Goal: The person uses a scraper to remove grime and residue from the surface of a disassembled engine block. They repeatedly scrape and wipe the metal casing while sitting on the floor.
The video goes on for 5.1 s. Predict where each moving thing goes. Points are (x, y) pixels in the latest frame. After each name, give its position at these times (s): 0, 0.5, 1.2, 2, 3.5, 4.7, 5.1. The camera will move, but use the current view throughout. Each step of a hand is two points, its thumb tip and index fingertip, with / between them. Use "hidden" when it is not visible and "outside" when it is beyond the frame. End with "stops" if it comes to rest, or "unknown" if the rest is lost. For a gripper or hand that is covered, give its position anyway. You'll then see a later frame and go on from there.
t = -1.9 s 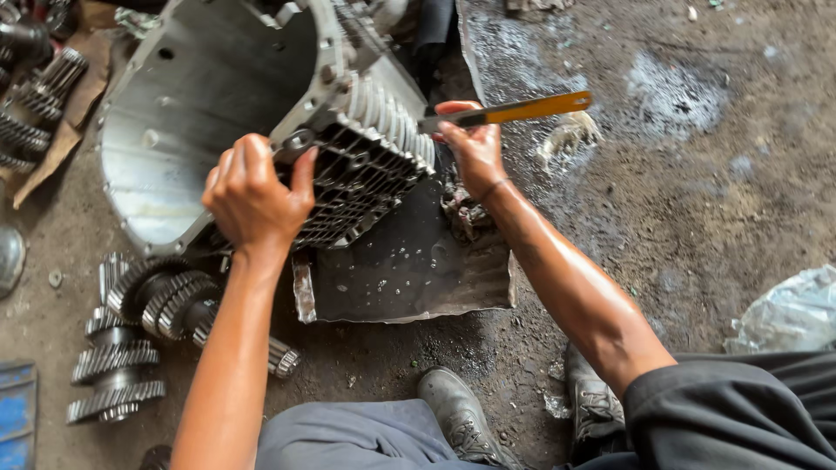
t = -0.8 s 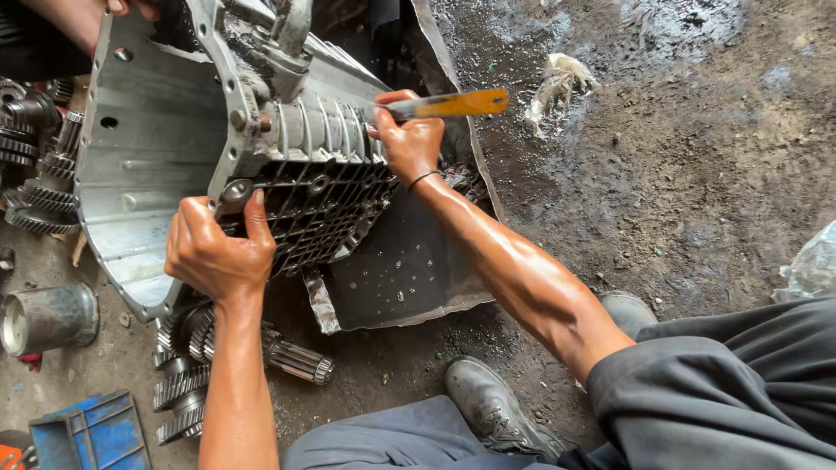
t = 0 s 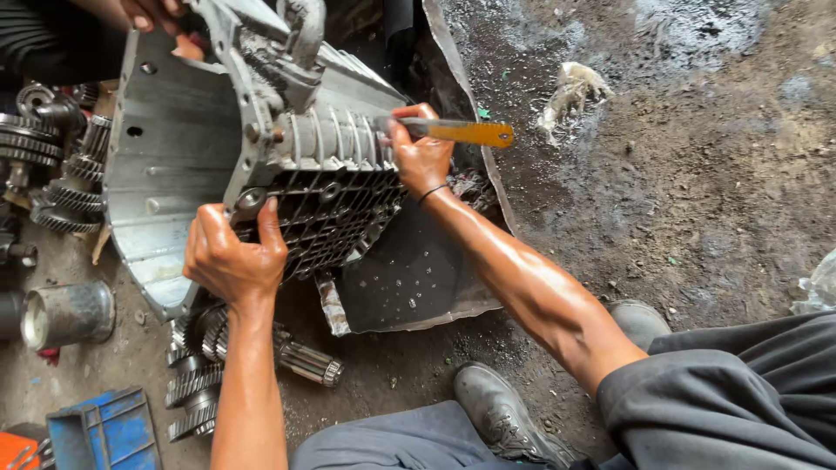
yellow-handled scraper blade: (447, 131) (453, 131) (449, 118) (441, 76) (419, 55) (412, 54) (407, 53)
ribbed metal gearbox housing: (264, 159) (267, 158) (265, 156) (270, 156) (260, 162) (251, 166) (230, 187)
right hand: (391, 123)/(394, 119) (392, 124)/(395, 120) (382, 121)/(383, 114) (382, 111)/(381, 105) (377, 97)/(375, 97) (388, 119)/(386, 117) (381, 116)/(381, 115)

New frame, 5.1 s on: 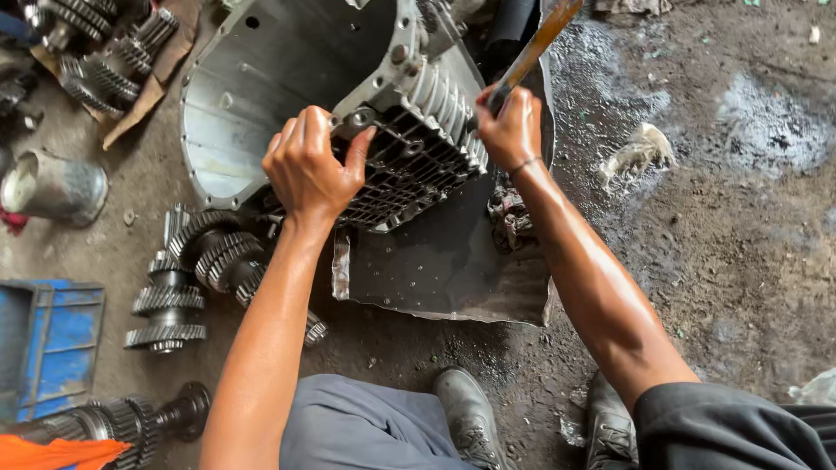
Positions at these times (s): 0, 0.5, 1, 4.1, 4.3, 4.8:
yellow-handled scraper blade: (529, 55) (508, 56) (503, 67) hidden hidden hidden
ribbed metal gearbox housing: (346, 98) (330, 126) (337, 139) (386, 157) (388, 156) (399, 151)
left hand: (373, 123)/(331, 124) (371, 130)/(334, 129) (374, 130)/(336, 120) (371, 116)/(350, 125) (372, 114)/(352, 131) (399, 123)/(366, 117)
right hand: (478, 100)/(478, 100) (478, 101)/(477, 104) (483, 96)/(483, 101) (481, 123)/(484, 126) (483, 123)/(486, 124) (490, 120)/(491, 120)

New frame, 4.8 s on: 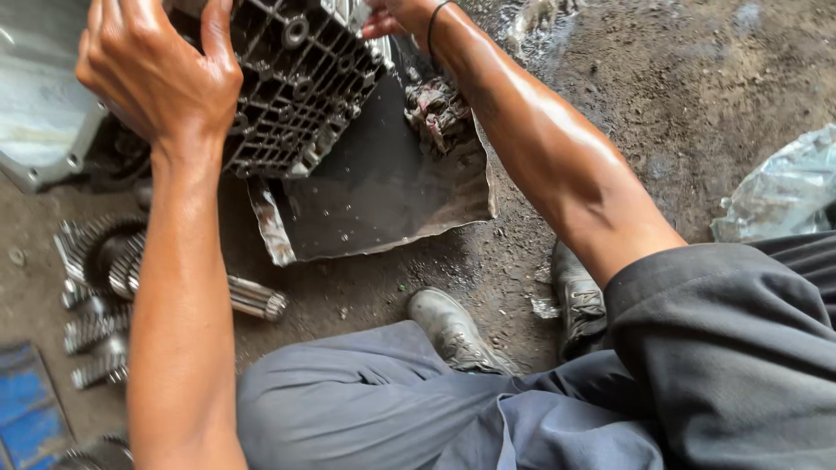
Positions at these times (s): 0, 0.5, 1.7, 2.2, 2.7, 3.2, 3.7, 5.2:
ribbed metal gearbox housing: (235, 59) outside outside outside outside outside outside outside
left hand: (217, 14)/(160, 14) outside outside outside outside outside outside outside
right hand: (367, 9)/(368, 9) outside outside outside outside outside outside outside

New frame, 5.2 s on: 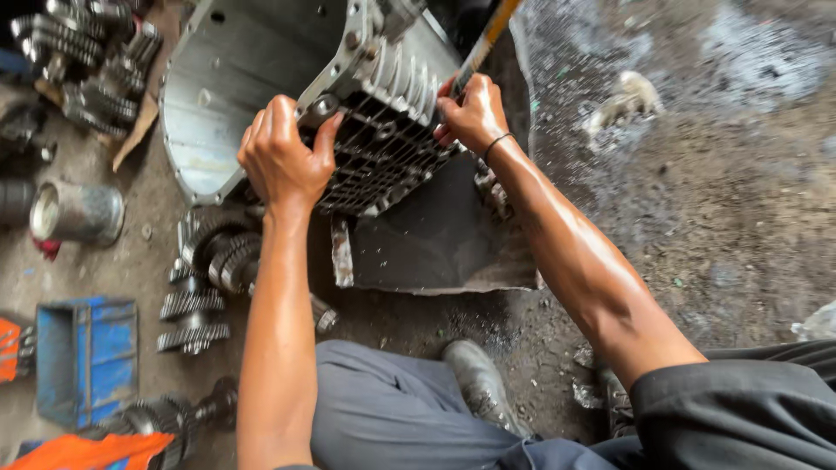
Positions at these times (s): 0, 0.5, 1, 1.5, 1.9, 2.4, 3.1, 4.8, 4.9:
yellow-handled scraper blade: (483, 46) (480, 21) (487, 23) (535, 22) (532, 14) (498, 27) (514, 20) hidden hidden
ribbed metal gearbox housing: (320, 89) (318, 73) (298, 108) (290, 121) (305, 92) (318, 95) (347, 77) hidden (299, 166)
right hand: (445, 99)/(446, 99) (448, 87)/(450, 84) (454, 76)/(453, 78) (468, 75)/(471, 70) (462, 65)/(465, 61) (454, 69)/(455, 65) (466, 51)/(466, 50) (472, 206)/(472, 182) (474, 211)/(460, 186)

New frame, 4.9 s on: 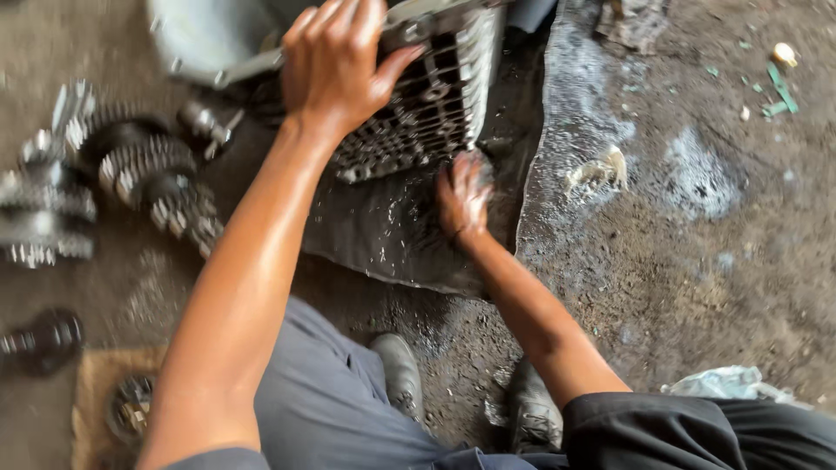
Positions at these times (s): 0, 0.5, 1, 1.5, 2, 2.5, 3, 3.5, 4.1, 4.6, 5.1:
dirty cleaning rag: (470, 172) (528, 65) (531, 41) (495, 133) (496, 143) (551, 62) (503, 115) (478, 150) (545, 54) (545, 21) (514, 99)
ribbed metal gearbox housing: (366, 59) outside outside outside outside outside outside outside outside stops
left hand: (415, 51)/(375, 25) (440, 22)/(395, 4) (451, 21)/(398, 2) (444, 18)/outside (455, 21)/outside (467, 22)/outside (460, 23)/outside (458, 22)/outside (458, 19)/outside (456, 20)/outside (461, 23)/(409, 3)
right hand: (449, 196)/(447, 167) (539, 65)/(531, 58) (521, 51)/(527, 33) (493, 143)/(490, 129) (487, 135)/(482, 135) (511, 62)/(531, 41) (482, 148)/(494, 116) (458, 174)/(459, 147) (501, 74)/(524, 50) (507, 51)/outside (492, 107)/(520, 83)

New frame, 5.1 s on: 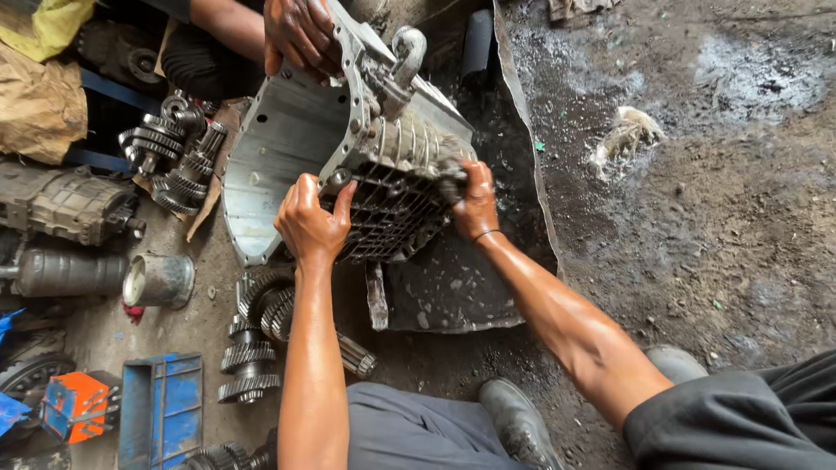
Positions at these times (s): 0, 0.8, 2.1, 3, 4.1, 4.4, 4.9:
dirty cleaning rag: (452, 180) (477, 195) (470, 198) (480, 213) (421, 114) (430, 165) (440, 112)
ribbed metal gearbox housing: (350, 146) (364, 151) (347, 152) (320, 174) (349, 150) stops
right hand: (455, 187)/(460, 161) (471, 201)/(477, 173) (484, 203)/(474, 182) (484, 239)/(473, 217) (427, 134)/(428, 99) (444, 176)/(439, 148) (438, 125)/(449, 104)

